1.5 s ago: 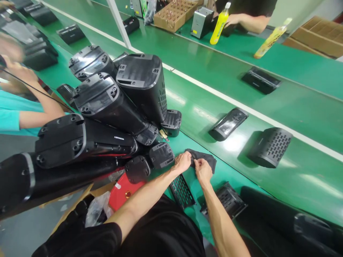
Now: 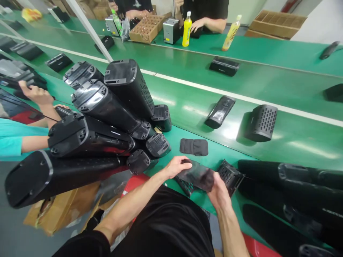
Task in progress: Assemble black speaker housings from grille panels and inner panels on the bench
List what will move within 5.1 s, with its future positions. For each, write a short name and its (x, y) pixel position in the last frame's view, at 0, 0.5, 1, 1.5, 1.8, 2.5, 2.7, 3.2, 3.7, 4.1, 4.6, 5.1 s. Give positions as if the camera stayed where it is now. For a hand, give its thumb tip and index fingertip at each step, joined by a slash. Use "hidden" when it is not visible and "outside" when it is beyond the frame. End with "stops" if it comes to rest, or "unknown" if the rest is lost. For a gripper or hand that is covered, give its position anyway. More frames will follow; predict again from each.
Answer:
black perforated grille panel: (185, 186) (185, 186) (184, 180) (192, 194) (194, 198) (197, 197) (197, 197) (199, 197) (199, 196) (198, 195) (199, 192) (198, 190)
thin black mesh sheet: (197, 175) (186, 181) (183, 182) (191, 194) (193, 199) (196, 198) (197, 198) (199, 198) (199, 197) (198, 195) (198, 193) (198, 190)
left hand: (193, 165)/(190, 165) (181, 170)/(182, 168) (176, 167)/(176, 166) (180, 178)/(177, 172) (183, 177)/(180, 174) (183, 178)/(183, 174) (184, 179)/(184, 174) (185, 182)/(186, 173) (184, 180)/(187, 172) (183, 179)/(188, 169) (182, 177)/(188, 167) (183, 174)/(189, 165)
right hand: (216, 172)/(206, 171) (194, 185)/(195, 186) unknown

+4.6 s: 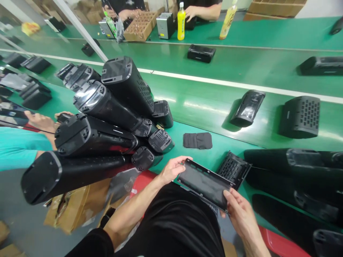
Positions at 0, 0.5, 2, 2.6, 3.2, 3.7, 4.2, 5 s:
black perforated grille panel: (204, 183) (204, 182) (200, 144) (199, 131) (190, 158) (194, 165) (200, 168) (203, 163)
thin black mesh sheet: (204, 184) (203, 182) (200, 144) (199, 131) hidden hidden hidden hidden
black speaker housing: (248, 109) (248, 109) hidden (239, 94) (195, 157) (192, 166) (200, 169) (202, 164)
left hand: (186, 170)/(192, 160) (187, 167)/(192, 158) (191, 152)/(205, 135) (187, 132)/(207, 123) (191, 159)/(208, 143) (194, 164)/(206, 147) (200, 163)/(214, 151) (205, 154)/(213, 143)

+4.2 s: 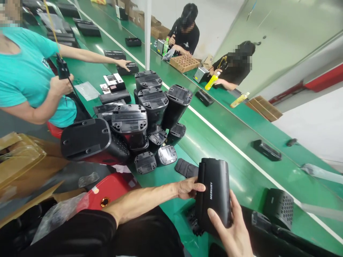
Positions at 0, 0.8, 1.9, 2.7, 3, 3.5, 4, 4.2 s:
black perforated grille panel: (199, 194) (206, 191) hidden (234, 187) (233, 198) (223, 217) (219, 216) (213, 214)
black speaker housing: (215, 194) (218, 191) (243, 213) (226, 194) (227, 210) (225, 210) (221, 209) (215, 208)
left hand: (205, 190)/(213, 185) (213, 184)/(215, 179) (211, 193)/(220, 163) (214, 180)/(208, 168) (211, 178)/(219, 206) (199, 201)/(201, 174) (197, 198)/(199, 173) (196, 192)/(194, 177)
right hand: (212, 207)/(230, 191) (205, 214)/(239, 204) (233, 245)/(255, 229) (216, 228)/(236, 216) (237, 229)/(250, 203) (227, 234)/(238, 214) (220, 230)/(228, 217) (221, 224)/(222, 215)

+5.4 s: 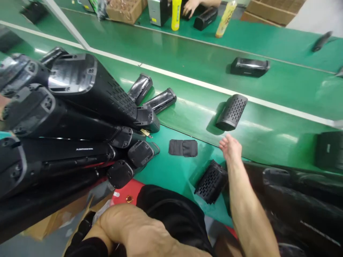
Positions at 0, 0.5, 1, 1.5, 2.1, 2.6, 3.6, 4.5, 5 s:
black perforated grille panel: (211, 181) (211, 181) (174, 187) (176, 182) (176, 182) (176, 182) (178, 181) (181, 195) (185, 200)
thin black mesh sheet: (183, 148) (183, 148) (183, 148) (185, 147) (193, 149) (229, 143) (178, 180) (181, 190) (185, 194)
right hand: (228, 135)/(226, 140) (214, 203)/(218, 205) (192, 186)/(192, 185) (179, 151)/(181, 154) (207, 146)/(206, 149) (241, 141)/(242, 145) (186, 182)/(187, 182) (197, 195)/(197, 186) (205, 201)/(204, 191)

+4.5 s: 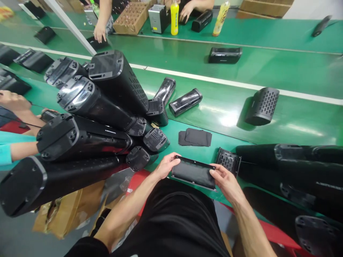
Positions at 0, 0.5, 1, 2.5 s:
black perforated grille panel: (194, 173) (199, 174) (202, 175) (204, 173)
thin black mesh sheet: (193, 173) (197, 175) (201, 176) (202, 175)
left hand: (182, 160)/(181, 158) (184, 162)/(185, 156) (184, 166)/(188, 157) (185, 164)/(190, 155)
right hand: (210, 170)/(209, 166) (218, 174)/(216, 168) (223, 175)/(223, 169) (223, 172)/(226, 173)

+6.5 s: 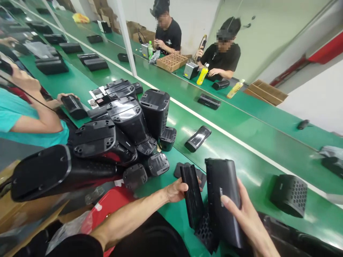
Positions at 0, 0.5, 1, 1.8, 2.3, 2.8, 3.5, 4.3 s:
black perforated grille panel: (192, 195) (187, 211) hidden hidden (202, 192) (204, 232) (197, 237) (206, 209)
black speaker housing: (224, 200) (184, 221) (183, 214) (206, 231) (201, 218) (216, 236) (210, 232) (213, 205)
left hand: (187, 188)/(201, 181) (193, 204)/(206, 188) (193, 195)/(201, 187) (197, 184)/(198, 175) (198, 201)/(207, 207) (195, 217)/(195, 183) (188, 206)/(187, 186) (190, 177)/(187, 169)
right hand: (222, 193)/(232, 177) (199, 204)/(219, 184) (202, 215)/(222, 192) (213, 249)/(231, 238) (223, 255)/(252, 227) (221, 247)/(231, 223) (217, 243)/(226, 226) (219, 227)/(218, 217)

